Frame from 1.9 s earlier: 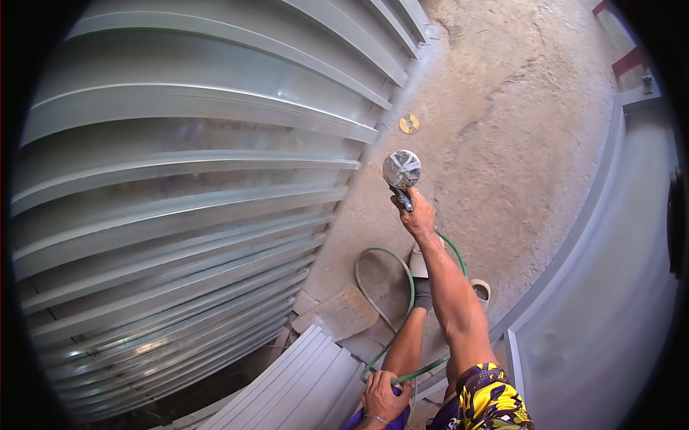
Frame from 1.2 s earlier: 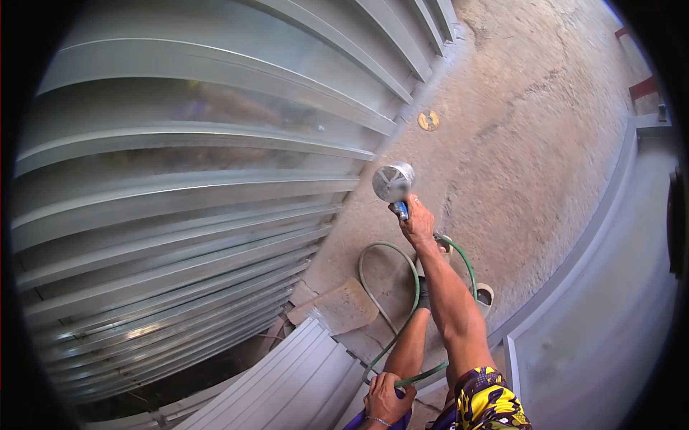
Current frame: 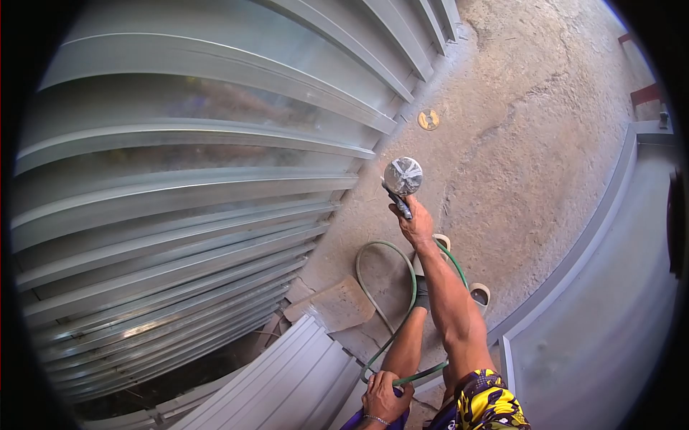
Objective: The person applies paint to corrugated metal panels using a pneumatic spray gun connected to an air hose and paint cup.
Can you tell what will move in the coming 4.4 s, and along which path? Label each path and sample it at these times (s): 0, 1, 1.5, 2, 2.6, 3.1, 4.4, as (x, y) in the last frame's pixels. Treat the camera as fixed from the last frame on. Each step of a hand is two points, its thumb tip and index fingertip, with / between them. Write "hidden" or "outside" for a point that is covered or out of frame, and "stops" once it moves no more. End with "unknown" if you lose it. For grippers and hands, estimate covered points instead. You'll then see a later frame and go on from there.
spray gun with metal paint cup: (402, 185) (407, 170) (407, 152) (401, 151) (399, 165) (399, 169) (395, 185)
right hand: (390, 206)/(400, 198) (394, 189)/(406, 180) (396, 182)/(409, 182) (395, 182)/(410, 183) (396, 193)/(410, 191) (394, 198)/(406, 193) (386, 209)/(396, 204)

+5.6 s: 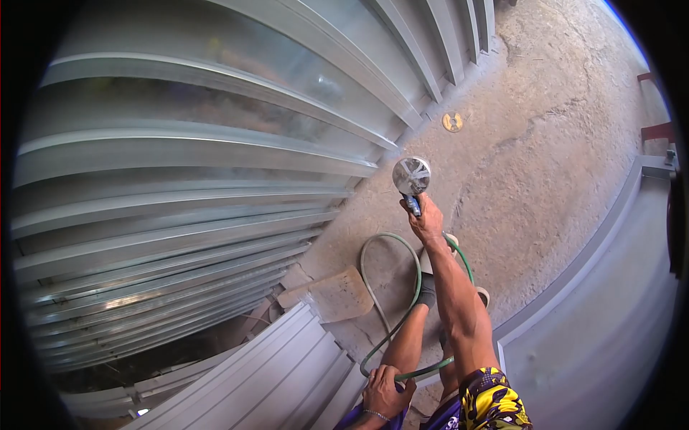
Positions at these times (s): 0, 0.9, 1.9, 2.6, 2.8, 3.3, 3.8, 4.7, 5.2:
spray gun with metal paint cup: (411, 184) (405, 173) (399, 176) (408, 179) (407, 183) (404, 184) (406, 190) (401, 193) (397, 192)
right hand: (403, 202)/(415, 197) (397, 199)/(409, 198) (390, 203)/(402, 200) (401, 205)/(412, 204) (399, 209)/(409, 206) (396, 211)/(407, 208) (400, 217)/(411, 212) (390, 219)/(400, 213) (389, 218)/(401, 215)

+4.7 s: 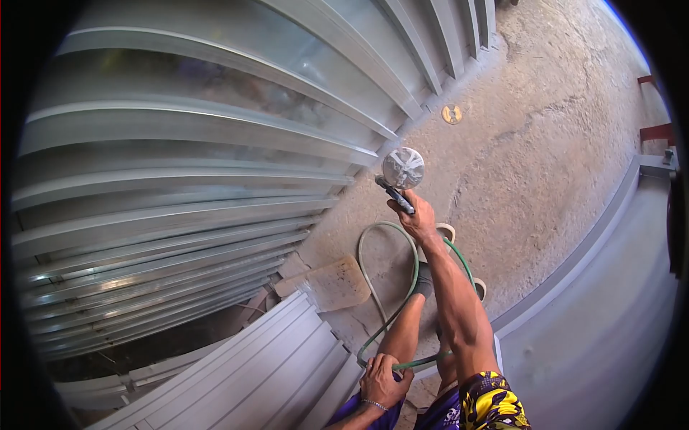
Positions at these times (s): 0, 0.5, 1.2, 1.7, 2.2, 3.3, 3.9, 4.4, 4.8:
spray gun with metal paint cup: (401, 177) (397, 177) (402, 177) (397, 177) (395, 179) (392, 180) (395, 179) (386, 173) (378, 172)
right hand: (389, 203)/(399, 197) (389, 202)/(400, 200) (398, 203)/(408, 200) (388, 204)/(399, 200) (382, 208)/(391, 198) (384, 206)/(394, 198) (387, 205)/(399, 200) (372, 201)/(381, 189) (362, 206)/(371, 192)

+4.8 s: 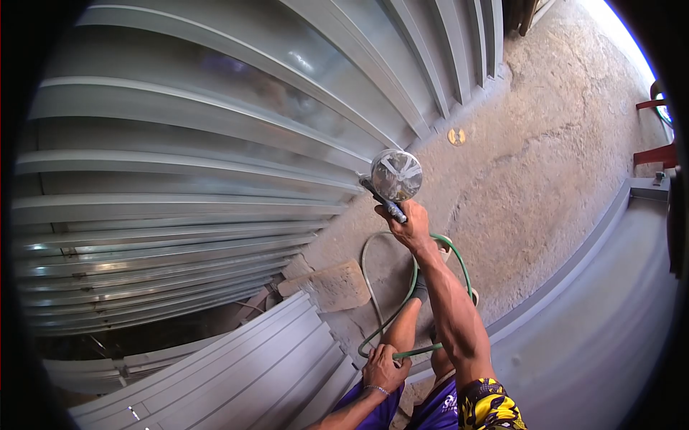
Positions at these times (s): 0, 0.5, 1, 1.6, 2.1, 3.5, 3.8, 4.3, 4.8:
spray gun with metal paint cup: (393, 183) (381, 193) (388, 196) (405, 198) (385, 192) (324, 185) (340, 189) (365, 195) (379, 190)
green air hose: (413, 285) (411, 287) (409, 286) (411, 286) (409, 290) (401, 300) (402, 298) (402, 293) (404, 293)
right hand: (378, 210)/(385, 199) (370, 224)/(378, 210) (381, 220)/(392, 209) (400, 222)/(409, 216) (374, 221)/(387, 209) (316, 232)/(315, 212) (333, 232)/(335, 214) (355, 225)/(368, 211) (371, 221)/(386, 212)

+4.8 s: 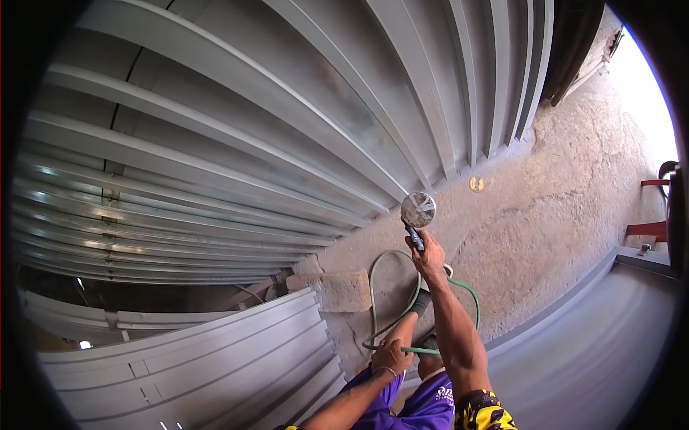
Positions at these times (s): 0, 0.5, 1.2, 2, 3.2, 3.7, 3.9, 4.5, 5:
spray gun with metal paint cup: (417, 216) (411, 205) (415, 184) (401, 192) (397, 191) (377, 169) (365, 157) (287, 98) (322, 134)
green air hose: (413, 302) (412, 304) (413, 303) (413, 304) (409, 306) (404, 307) (403, 308) (404, 310) (405, 314)
left hand: (408, 351)/(397, 344) (408, 349)/(399, 346) (409, 348)/(400, 346) (409, 348)/(400, 345) (410, 349)/(399, 346) (403, 363)/(390, 359) (395, 368)/(383, 364) (393, 375)/(383, 371) (386, 382)/(377, 374)
right hand: (406, 239)/(418, 235) (391, 229)/(406, 224) (378, 214)/(391, 200) (380, 219)/(394, 213) (369, 221)/(382, 214) (335, 214)/(351, 204) (315, 211)/(333, 204) (219, 196)/(224, 172) (272, 194)/(296, 179)

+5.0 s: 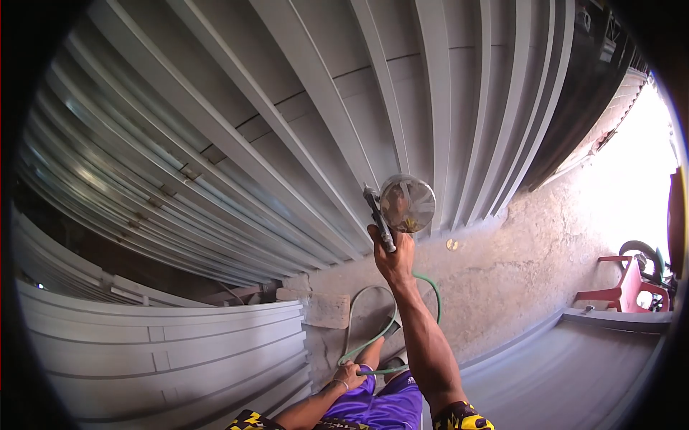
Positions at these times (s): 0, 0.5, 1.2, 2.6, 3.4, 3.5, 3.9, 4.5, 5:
spray gun with metal paint cup: (402, 207) (403, 229) (406, 248) (434, 189) (451, 172) (447, 178) (436, 203) (422, 235) (422, 252)
left hand: (367, 376)/(359, 371) (365, 380)/(357, 377) (363, 383)/(355, 380) (384, 352)/(374, 348) stops
right hand: (371, 228)/(380, 223) (381, 246)/(392, 242) (394, 266)/(403, 263) (404, 219)/(411, 225) (414, 212)/(419, 219) (414, 214)/(418, 222) (413, 229)/(417, 235) (406, 252)/(413, 255) (409, 265)/(415, 263)

